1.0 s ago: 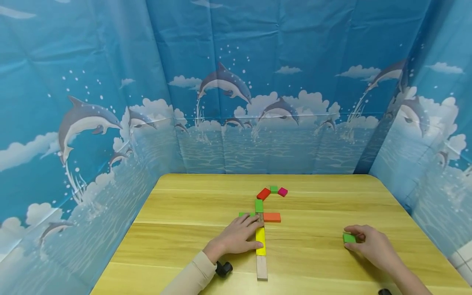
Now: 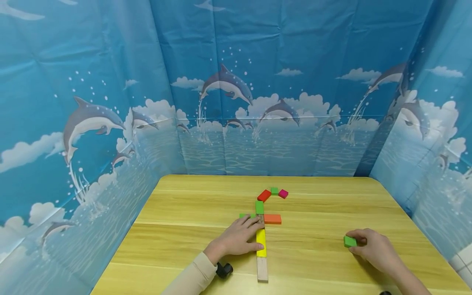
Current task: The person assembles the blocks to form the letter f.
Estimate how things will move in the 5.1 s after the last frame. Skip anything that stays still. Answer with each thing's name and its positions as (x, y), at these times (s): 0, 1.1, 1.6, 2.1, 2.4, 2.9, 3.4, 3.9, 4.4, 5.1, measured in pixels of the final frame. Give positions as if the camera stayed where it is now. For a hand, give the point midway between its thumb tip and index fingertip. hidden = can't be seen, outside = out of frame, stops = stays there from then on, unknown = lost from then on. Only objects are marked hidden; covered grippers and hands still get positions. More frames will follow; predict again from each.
small green block: (350, 242) (344, 234) (337, 229) (326, 220) (319, 215) (311, 209) (303, 202) (295, 198) (290, 198) (288, 197)
right hand: (354, 243) (346, 231) (339, 227) (330, 219) (323, 213) (315, 207) (307, 202) (300, 199) (296, 201) (293, 200)

